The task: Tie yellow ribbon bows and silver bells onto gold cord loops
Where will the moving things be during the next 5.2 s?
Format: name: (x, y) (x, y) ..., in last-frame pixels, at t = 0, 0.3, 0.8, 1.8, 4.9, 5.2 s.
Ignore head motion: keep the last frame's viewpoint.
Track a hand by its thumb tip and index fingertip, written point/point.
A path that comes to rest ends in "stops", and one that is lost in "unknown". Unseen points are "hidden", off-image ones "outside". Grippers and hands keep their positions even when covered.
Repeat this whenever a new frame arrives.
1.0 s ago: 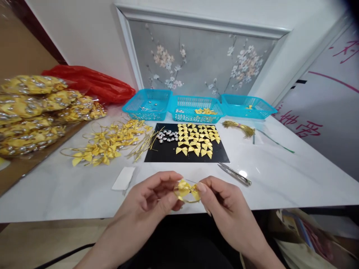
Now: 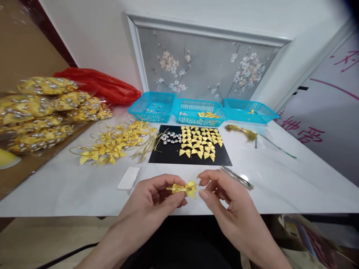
yellow ribbon bow with bell and gold loop: (185, 189) (169, 191) (71, 186) hidden hidden hidden
left hand: (190, 191)/(188, 186) (177, 193)/(178, 193) (71, 191)/(77, 183) unknown
right hand: (203, 189)/(199, 183) (178, 192)/(169, 193) (159, 199)/(153, 198) (207, 183)/(197, 183) (229, 231)/(233, 248) (205, 177)/(194, 175)

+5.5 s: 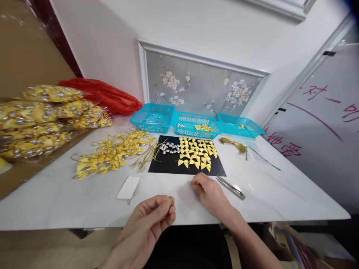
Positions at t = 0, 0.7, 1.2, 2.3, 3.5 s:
thin sewing needle: (194, 188) (193, 197) (194, 198) (192, 207) hidden
left hand: (175, 200)/(169, 208) (195, 207)/(194, 197) (202, 204)/(199, 214) (195, 208)/(197, 219) (184, 187)/(180, 191)
right hand: (197, 185)/(195, 190) (194, 191)/(190, 186) (194, 189)/(187, 182) (201, 192)/(192, 195) unknown

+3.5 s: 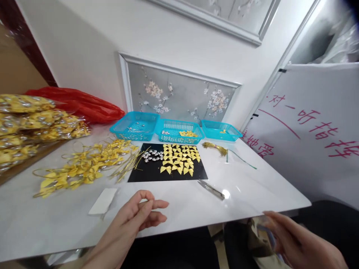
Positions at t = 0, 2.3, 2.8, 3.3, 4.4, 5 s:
white cone of yellow thread: hidden outside outside hidden (27, 231) (103, 218)
left hand: (160, 195)/(158, 201) outside outside unknown

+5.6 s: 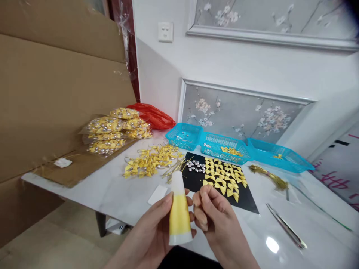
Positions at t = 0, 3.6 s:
white cone of yellow thread: (179, 211) (148, 190)
left hand: (175, 195)/(185, 194) (150, 177)/(165, 175)
right hand: (202, 191)/(200, 202) (184, 232)/(183, 191)

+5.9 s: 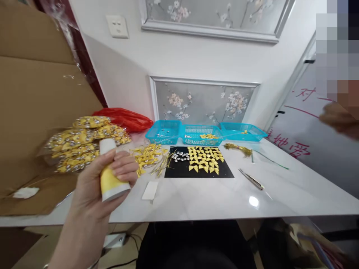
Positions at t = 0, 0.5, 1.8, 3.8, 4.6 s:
white cone of yellow thread: (112, 172) (88, 155) (156, 175) (159, 181) (178, 177)
metal thread snips: (252, 179) (252, 179) (252, 179) (252, 179) (252, 170)
left hand: (124, 156)/(108, 160) (103, 136)/(86, 141) (166, 166)/(169, 165) (165, 182)/(168, 178) (178, 179)/(182, 172)

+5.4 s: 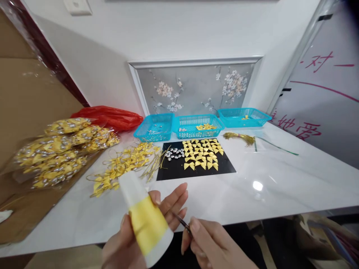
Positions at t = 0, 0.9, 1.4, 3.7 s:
white cone of yellow thread: (145, 219) (143, 210) (147, 211) hidden
metal thread snips: (188, 227) (212, 196) (262, 164) (271, 173)
left hand: (132, 211)/(156, 204) (130, 203)/(152, 197) (129, 203)/(156, 194) (177, 191)/(179, 189)
right hand: (188, 213)/(185, 250) (219, 191)/(210, 204) (261, 167)/(260, 162) (295, 181)/(286, 185)

